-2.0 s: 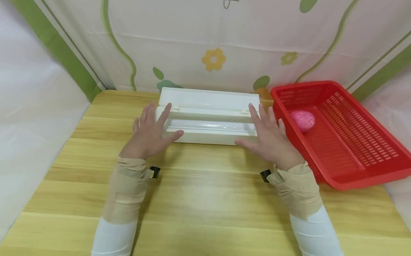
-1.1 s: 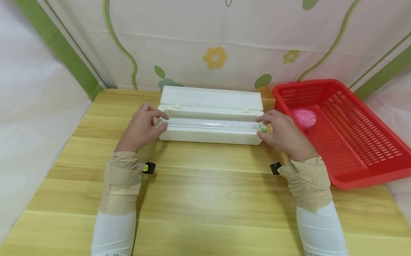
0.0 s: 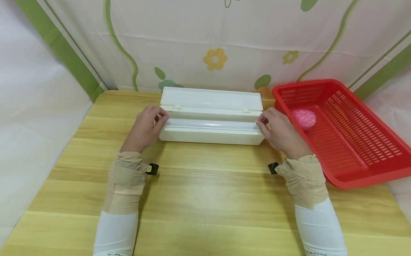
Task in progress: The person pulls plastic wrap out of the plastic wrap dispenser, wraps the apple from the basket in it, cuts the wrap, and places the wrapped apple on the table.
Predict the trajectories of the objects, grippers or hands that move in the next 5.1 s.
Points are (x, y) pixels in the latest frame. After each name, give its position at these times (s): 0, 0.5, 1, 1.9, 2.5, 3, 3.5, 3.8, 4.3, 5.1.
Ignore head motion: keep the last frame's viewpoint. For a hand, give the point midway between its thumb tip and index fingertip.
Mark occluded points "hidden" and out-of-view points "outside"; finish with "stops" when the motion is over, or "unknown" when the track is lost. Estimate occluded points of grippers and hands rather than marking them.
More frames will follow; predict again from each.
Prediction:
left hand: (165, 118) (167, 117) (168, 118) (168, 118) (168, 119) (167, 120) (166, 116) (166, 114) (164, 111) (161, 108)
right hand: (259, 125) (257, 122) (256, 119) (255, 119) (256, 119) (258, 114) (256, 113) (252, 115) (256, 111) (259, 107)

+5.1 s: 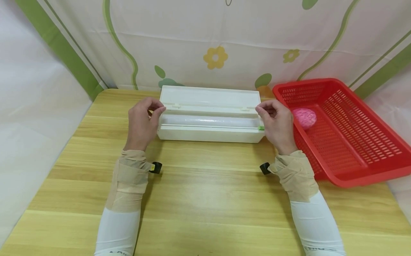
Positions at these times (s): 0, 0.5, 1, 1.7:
left hand: (161, 107) (160, 104) (159, 102) (156, 99)

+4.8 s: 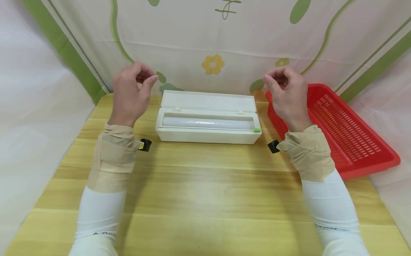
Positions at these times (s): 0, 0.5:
left hand: (153, 74) (152, 65)

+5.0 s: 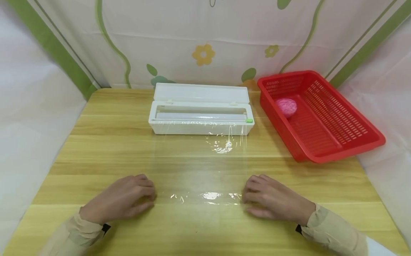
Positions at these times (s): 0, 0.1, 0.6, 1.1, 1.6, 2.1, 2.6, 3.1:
clear plastic wrap sheet: (200, 164) (200, 164) (201, 164) (202, 164) (200, 163) (200, 163) (199, 159) (199, 153)
left hand: (152, 205) (153, 201) (153, 200) (152, 200) (153, 160) (149, 120) (151, 122) (150, 119)
right hand: (245, 208) (244, 207) (246, 206) (255, 211) (257, 156) (253, 123) (252, 121) (249, 114)

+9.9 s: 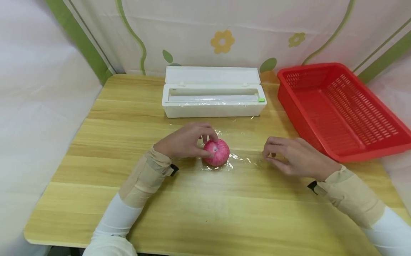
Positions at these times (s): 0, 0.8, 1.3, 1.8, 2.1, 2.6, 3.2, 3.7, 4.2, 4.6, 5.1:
right hand: (268, 163) (262, 167) (250, 145) (230, 140) (217, 140) (210, 147) (215, 145) (217, 144) (216, 145) (222, 147) (218, 154)

